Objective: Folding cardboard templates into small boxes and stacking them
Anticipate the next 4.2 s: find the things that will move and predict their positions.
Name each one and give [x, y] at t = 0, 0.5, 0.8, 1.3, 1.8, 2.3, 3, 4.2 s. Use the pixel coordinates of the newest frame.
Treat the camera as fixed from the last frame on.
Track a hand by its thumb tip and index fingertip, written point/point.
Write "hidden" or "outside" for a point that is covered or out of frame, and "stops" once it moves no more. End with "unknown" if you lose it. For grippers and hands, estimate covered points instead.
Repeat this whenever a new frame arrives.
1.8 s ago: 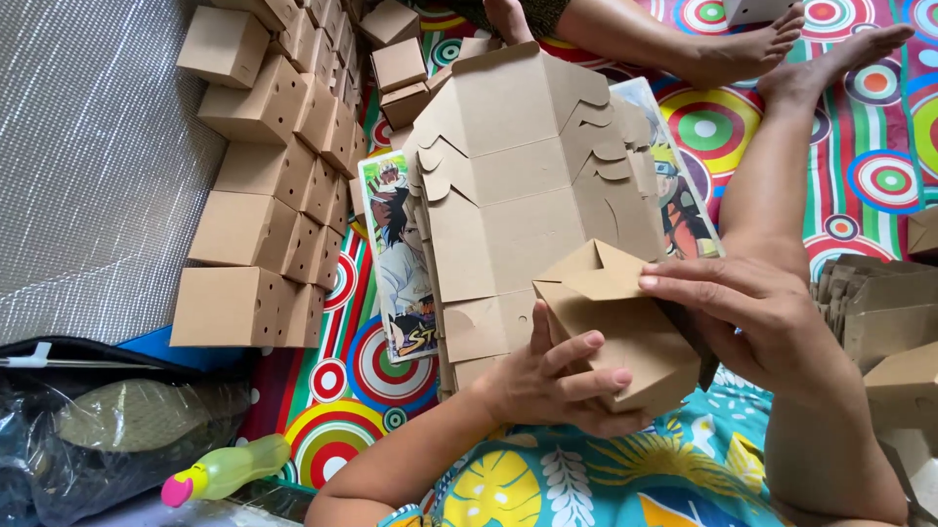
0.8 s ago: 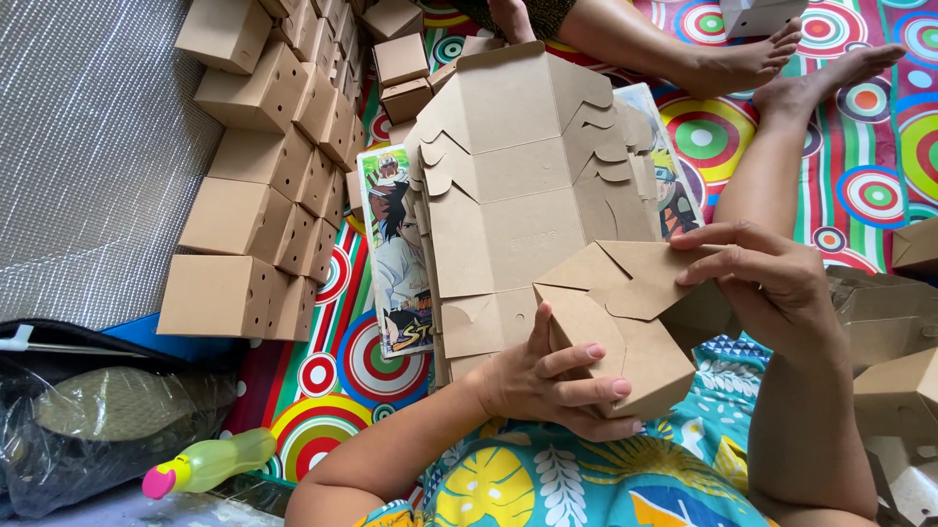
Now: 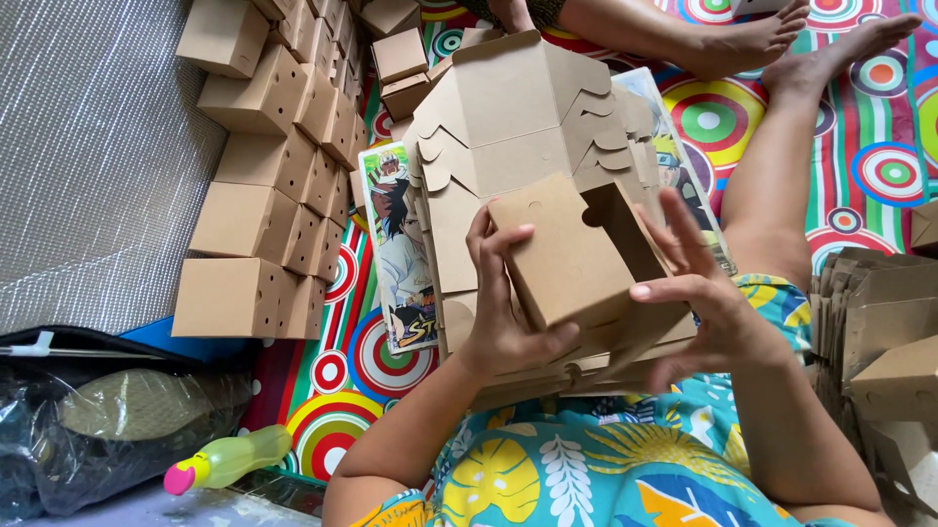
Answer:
folded brown cardboard box: [579, 263] [585, 259] [587, 257] [585, 282] [584, 370] [640, 409] [640, 402] [595, 329]
left hand: [573, 328]/[527, 233] [546, 294]/[516, 214] [542, 289]/[512, 213] [582, 393]/[535, 261] [549, 438]/[534, 362] outside/[650, 521] [630, 519]/outside [596, 429]/[557, 318]
right hand: [659, 387]/[639, 300] [652, 289]/[675, 286] [659, 275]/[682, 275] [637, 378]/[694, 270] [703, 430]/[662, 347] [743, 381]/[683, 370] [724, 379]/[673, 367] [775, 387]/[649, 289]

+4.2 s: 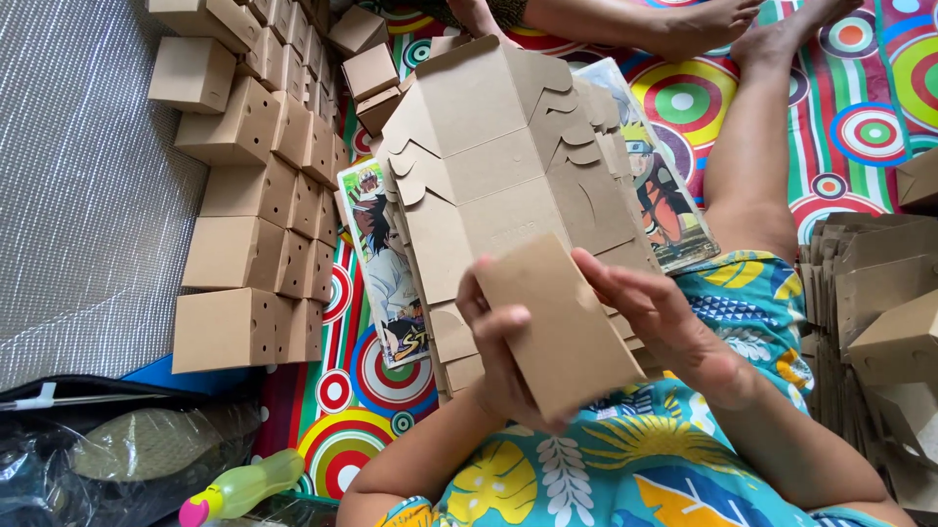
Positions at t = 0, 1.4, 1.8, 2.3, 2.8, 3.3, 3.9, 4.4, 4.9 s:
folded brown cardboard box: [557, 325] [165, 213] [213, 217] stops
cardboard box template with punched holes: [501, 198] [501, 198] [501, 198] [501, 198] [501, 198] [531, 229] [536, 253] [524, 248] [524, 248]
stack of flat cardboard templates: [510, 222] [510, 222] [510, 222] [510, 222] [510, 222] [536, 247] [541, 263] [530, 258] [530, 258]
Naruto-print lap table: [516, 209] [516, 209] [516, 209] [516, 209] [516, 209] [516, 209] [516, 209] [516, 209] [540, 233]
left hand: [570, 423]/[523, 318] [192, 242]/[169, 234] [381, 254]/[311, 227] [400, 274]/[394, 250] [398, 204]/[367, 193] [467, 105]/[445, 97] [431, 93]/[438, 99] [340, 69]/[386, 66] [382, 222]/[358, 195]
right hand: [728, 365]/[608, 279] [649, 320]/[656, 236] [657, 306]/[665, 233] [702, 211]/[678, 182] [668, 106]/[659, 95] [621, 217]/[640, 147] [629, 72]/[611, 73] [653, 54]/[629, 56] [645, 110]/[651, 81]

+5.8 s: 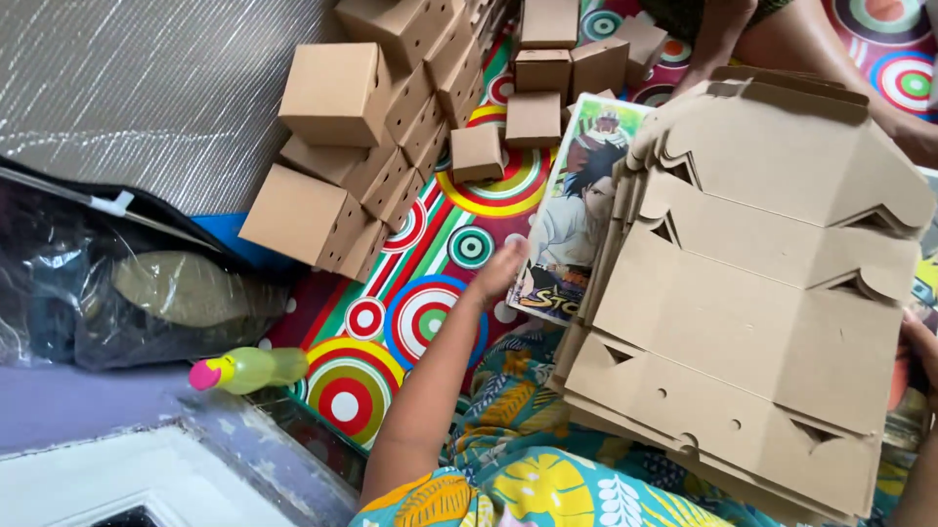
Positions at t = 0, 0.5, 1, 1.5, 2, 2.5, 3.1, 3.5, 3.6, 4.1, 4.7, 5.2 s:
cardboard box template with punched holes: [747, 271] [742, 281] [736, 291] [701, 304] [699, 330] [674, 315] [723, 314] [735, 319] [738, 328] [732, 336] [750, 330] [723, 352]
stack of flat cardboard templates: [740, 288] [737, 296] [734, 303] [705, 321] [704, 350] [680, 333] [738, 342] [744, 362] stops
Naruto-print lap table: [733, 256] [735, 262] [738, 268] [719, 281] [712, 300] [684, 286] [725, 284] [714, 287] stops
small brown cardboard box: [476, 152] [484, 128] [496, 119] stops
left hand: [520, 236]/[520, 230] [498, 139]/[494, 148] [546, 221]/[539, 203] [523, 293]/[503, 270] [543, 317]/[538, 274] [513, 301]/[482, 266] [542, 321]/[530, 295] [620, 378]/[600, 361] [631, 387]/[612, 361] [689, 426]/[681, 349] [732, 402]/[744, 313] [793, 334]/[860, 292]

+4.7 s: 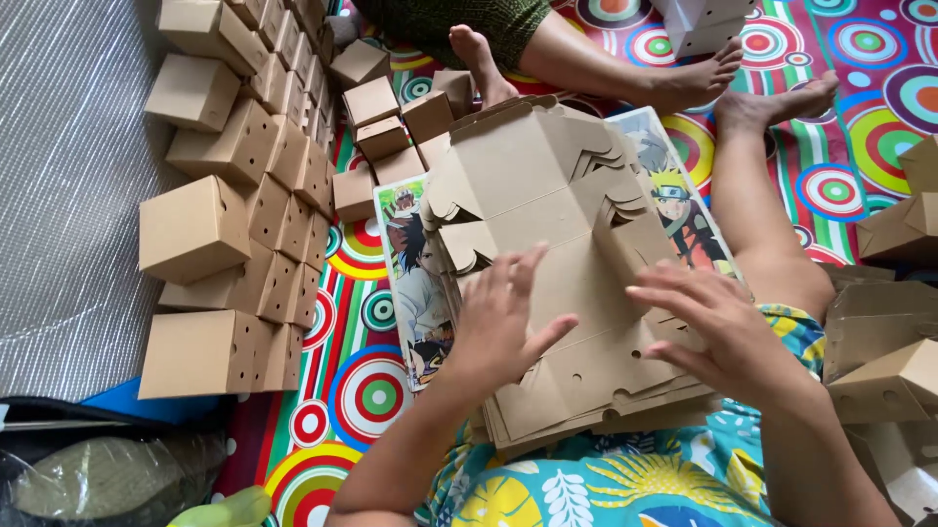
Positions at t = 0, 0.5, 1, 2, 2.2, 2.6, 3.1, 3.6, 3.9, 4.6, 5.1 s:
cardboard box template with punched holes: [550, 256] [566, 285] [550, 273] [562, 267] [551, 265] [557, 260] [582, 265] [580, 256] [581, 254] [574, 259] [579, 238]
left hand: [573, 316]/[547, 247] [613, 249]/[630, 198] [606, 257]/[611, 255] [591, 325]/[605, 240] [511, 394]/[532, 308] [536, 303]/[536, 304] [571, 279]/[561, 285] [595, 303]/[595, 303] [598, 302]/[590, 310] [487, 291]/[501, 297] [584, 294]/[589, 307]
right hand: [649, 347]/[640, 287] [730, 328]/[740, 295] [660, 276]/[662, 269] [687, 262]/[676, 243] [686, 261]/[675, 248] [639, 356]/[624, 308] [707, 353]/[722, 352] [658, 306]/[667, 312] [659, 320]/[668, 323] [650, 302]/[638, 298] [629, 318]/[618, 311]

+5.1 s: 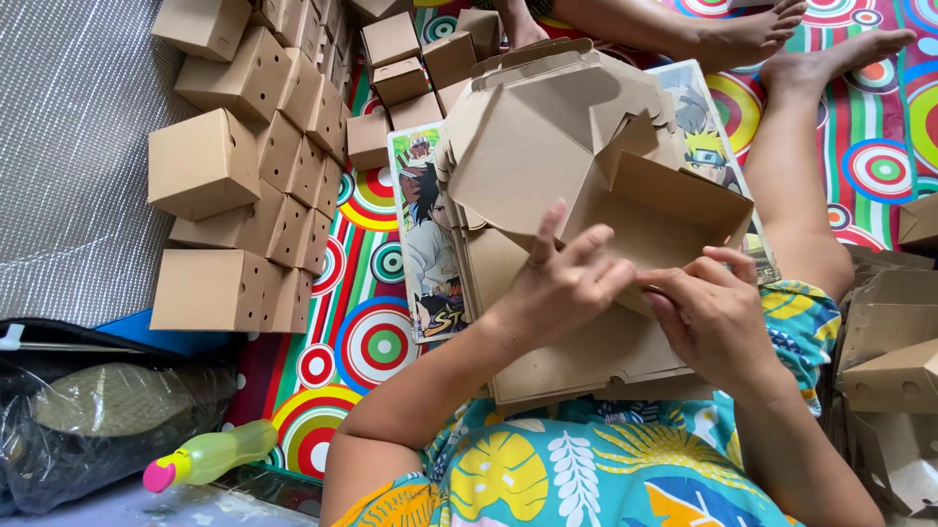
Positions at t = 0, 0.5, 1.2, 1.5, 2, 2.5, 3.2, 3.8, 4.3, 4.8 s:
cardboard box template with punched holes: [608, 198] [610, 214] [602, 151] [592, 168] [585, 159] [592, 160] [581, 165] [572, 239] [603, 190] [616, 186]
left hand: [607, 258]/[611, 273] [583, 310]/[558, 300] [590, 279]/[614, 254] [567, 274]/[594, 237] [586, 264]/[598, 238] [592, 267]/[607, 239] [603, 271]/[607, 246] [573, 274]/[555, 277] [577, 231]/[570, 168] [600, 235]/[574, 172]
right hand: [652, 288]/[642, 279] [730, 243]/[730, 234] [706, 196]/[680, 186] [703, 208]/[663, 203] [666, 217]/[646, 227] [608, 236]/[612, 232] [661, 222]/[669, 184] [616, 286]/[595, 255] [634, 243]/[640, 181] [679, 210]/[706, 195]

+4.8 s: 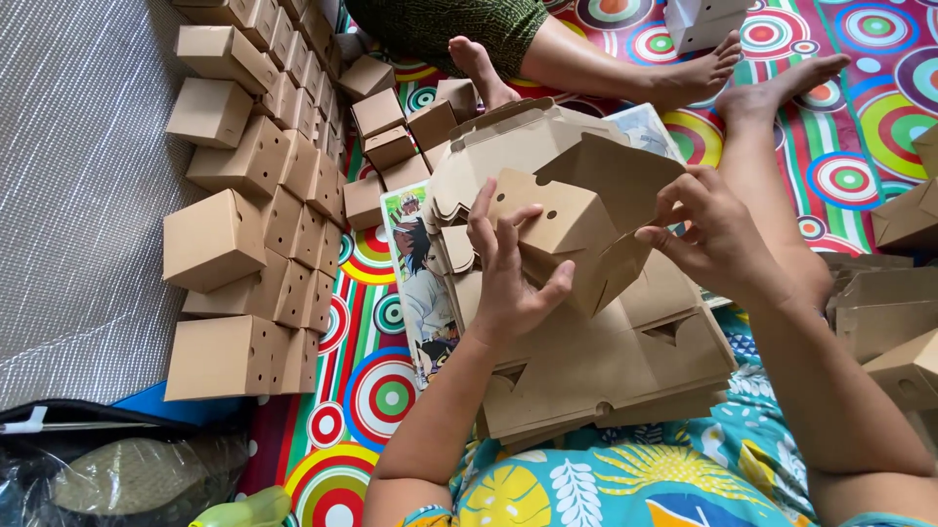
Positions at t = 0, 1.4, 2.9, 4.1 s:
cardboard box template with punched holes: [579, 220] [645, 346] [636, 339] [634, 348]
left hand: [569, 264]/[536, 211] [672, 459]/[674, 446] [641, 452]/[641, 456] [640, 447]/[647, 456]
right hand: [640, 234]/[661, 219] [719, 322]/[674, 302] [732, 291]/[681, 301] [699, 358]/[662, 345]

